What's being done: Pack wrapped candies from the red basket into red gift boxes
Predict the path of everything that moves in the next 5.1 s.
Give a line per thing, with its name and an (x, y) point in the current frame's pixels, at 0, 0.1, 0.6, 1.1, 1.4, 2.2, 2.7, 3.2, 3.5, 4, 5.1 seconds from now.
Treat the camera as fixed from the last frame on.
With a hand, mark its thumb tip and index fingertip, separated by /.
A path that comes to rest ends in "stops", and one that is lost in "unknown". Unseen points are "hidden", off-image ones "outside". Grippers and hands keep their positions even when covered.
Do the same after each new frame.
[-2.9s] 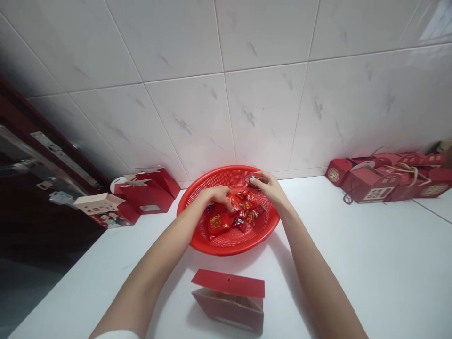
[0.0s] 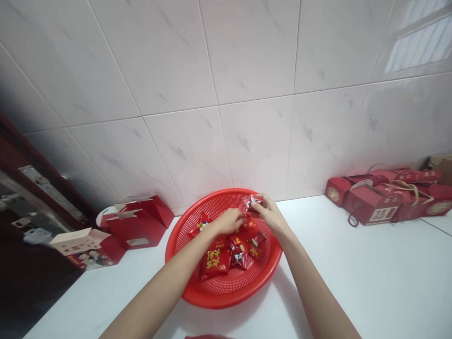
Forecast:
small orange-red wrapped candy: (244, 222) (241, 214) (241, 200) (241, 197) (241, 197) (246, 200) (248, 200) (246, 200) (249, 203) (255, 201) hidden
large red snack packet with yellow lettering: (215, 261) (215, 261) (215, 261) (215, 261) (215, 261) (215, 261) (215, 261) (215, 261) (215, 261) (215, 261) (224, 247)
left hand: (244, 220)/(242, 227) (244, 210)/(242, 219) (245, 194)/(244, 199) (245, 198)/(244, 197) (248, 203)/(247, 197) (245, 202)/(249, 197) (246, 200)/(248, 196) (251, 205)/(246, 194) (252, 207)/(252, 197) (238, 222)/(240, 216) (235, 232)/(241, 225)

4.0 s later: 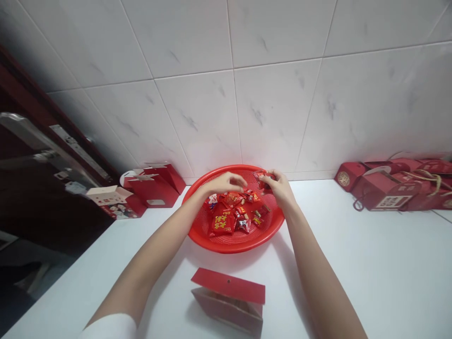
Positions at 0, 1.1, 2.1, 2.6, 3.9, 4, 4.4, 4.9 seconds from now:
dark red candy packet: (264, 183) (262, 184) (262, 183) (264, 184) (241, 191) (240, 191) (249, 196) (244, 202)
orange-red candy packet: hidden hidden hidden (235, 197) (219, 184) (219, 186) (237, 192) (232, 198)
large red snack packet with yellow lettering: (222, 222) (230, 214) (235, 215) stops
left hand: (243, 193)/(246, 189) (240, 203)/(246, 198) (227, 197)/(231, 195) (236, 208)/(235, 197) (222, 182)/(221, 171) (221, 183)/(221, 170) (245, 194)/(245, 184) (242, 202)/(238, 194)
right hand: (258, 176)/(263, 178) (256, 176)/(262, 178) (257, 172)/(263, 178) (256, 172)/(263, 176) (241, 186)/(245, 183) (240, 187)/(245, 184) (244, 189)/(247, 190) (242, 193)/(244, 194)

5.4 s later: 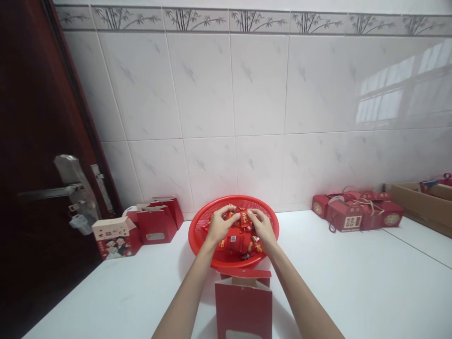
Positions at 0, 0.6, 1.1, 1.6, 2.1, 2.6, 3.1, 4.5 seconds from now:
left hand: (241, 214)/(238, 212) (238, 210)/(237, 208) (237, 211)/(238, 205) (240, 214)/(232, 200) (242, 213)/(239, 215) (242, 214)/(238, 218) (237, 211)/(229, 218) (245, 216)/(242, 215)
right hand: (247, 210)/(246, 212) (247, 211)/(248, 209) (249, 213)/(253, 214) (247, 214)/(249, 216) (243, 215)/(248, 220) (240, 219)/(242, 226) (240, 217)/(238, 222) (245, 215)/(246, 218)

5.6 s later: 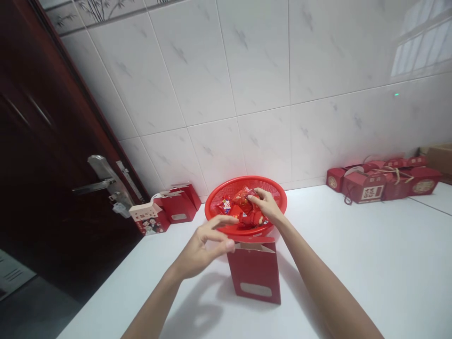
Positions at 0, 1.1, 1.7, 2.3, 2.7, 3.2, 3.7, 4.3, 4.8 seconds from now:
red gift box with window: (255, 270) (254, 262) (253, 264) (252, 261) (253, 263) (262, 271) (247, 264) (247, 262) (235, 253)
dark red candy packet: (252, 197) (255, 210) (242, 229) (247, 214) (245, 219) (247, 247) (243, 235) (241, 253) (240, 270)
orange-red candy packet: (243, 199) (239, 219) (236, 234) (246, 244) (253, 251) hidden hidden hidden hidden
left hand: (233, 239)/(235, 252) (250, 255)/(251, 222) (249, 255)/(250, 223) (247, 245)/(249, 225) (249, 253)/(252, 228) (251, 276)/(256, 237) (242, 244)/(242, 238) (241, 235)/(246, 221) (223, 213)/(227, 214)
right hand: (247, 195)/(250, 198) (249, 215)/(244, 218) (254, 232)/(252, 239) (242, 221)/(250, 223) (243, 224)/(241, 226) (252, 246)/(244, 247) (246, 236)/(240, 246) (244, 234)/(240, 245) (232, 215)/(230, 203)

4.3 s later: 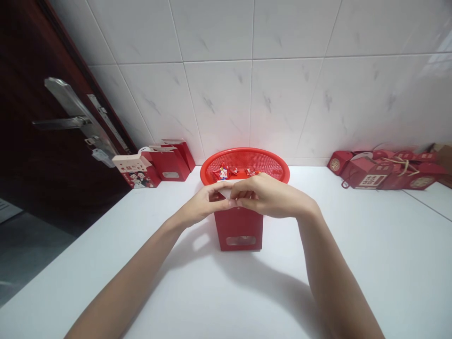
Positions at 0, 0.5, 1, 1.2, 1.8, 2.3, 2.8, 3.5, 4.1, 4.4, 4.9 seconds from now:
red gift box with window: (239, 226) (229, 217) (229, 220) (231, 203) (229, 210) (249, 230) (259, 251) (259, 256) (265, 247) (269, 249) (268, 250)
dark red candy packet: (239, 218) (235, 233) (237, 237) (235, 222) (233, 225) (250, 249) (259, 266) (262, 271) (269, 264) (272, 265) (271, 268)
left hand: (240, 200)/(246, 188) (223, 175)/(225, 178) (213, 168)/(212, 159) (216, 171)/(221, 165) (223, 179)/(223, 179) (238, 196)/(234, 186) (247, 213)/(240, 209) (245, 217)/(246, 223) (253, 216)/(253, 214) (257, 217)/(257, 213) (260, 221)/(256, 213)
right hand: (243, 201)/(237, 210) (235, 179)/(232, 166) (231, 181)/(227, 172) (237, 172)/(237, 165) (235, 175)/(234, 170) (262, 203)/(261, 183) (266, 218)/(263, 205) (270, 216)/(265, 208) (284, 216)/(275, 212) (285, 218)/(279, 216) (284, 224)/(276, 216)

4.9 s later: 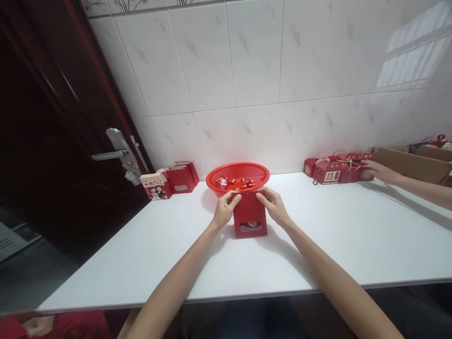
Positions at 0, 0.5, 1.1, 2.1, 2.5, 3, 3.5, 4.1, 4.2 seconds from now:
red gift box with window: (250, 215) (249, 214) (253, 220) (249, 206) (254, 215) (257, 217) (244, 214) (262, 183) (262, 183)
dark red candy packet: (253, 225) (252, 224) (256, 230) (249, 216) (255, 226) (258, 227) (240, 224) (256, 194) (256, 195)
left hand: (243, 195)/(243, 196) (242, 196)/(243, 197) (248, 194)/(247, 202) (242, 191)/(244, 194) (242, 195)/(245, 195) (242, 196)/(239, 202) (241, 188)/(240, 194) (231, 177)/(232, 177) (233, 178)/(234, 178)
right hand: (256, 194)/(254, 195) (256, 194)/(251, 194) (259, 193)/(259, 199) (259, 191)/(256, 192) (262, 190)/(260, 195) (262, 190)/(262, 196) (258, 195)/(255, 200) (280, 177)/(277, 177) (279, 177)/(276, 178)

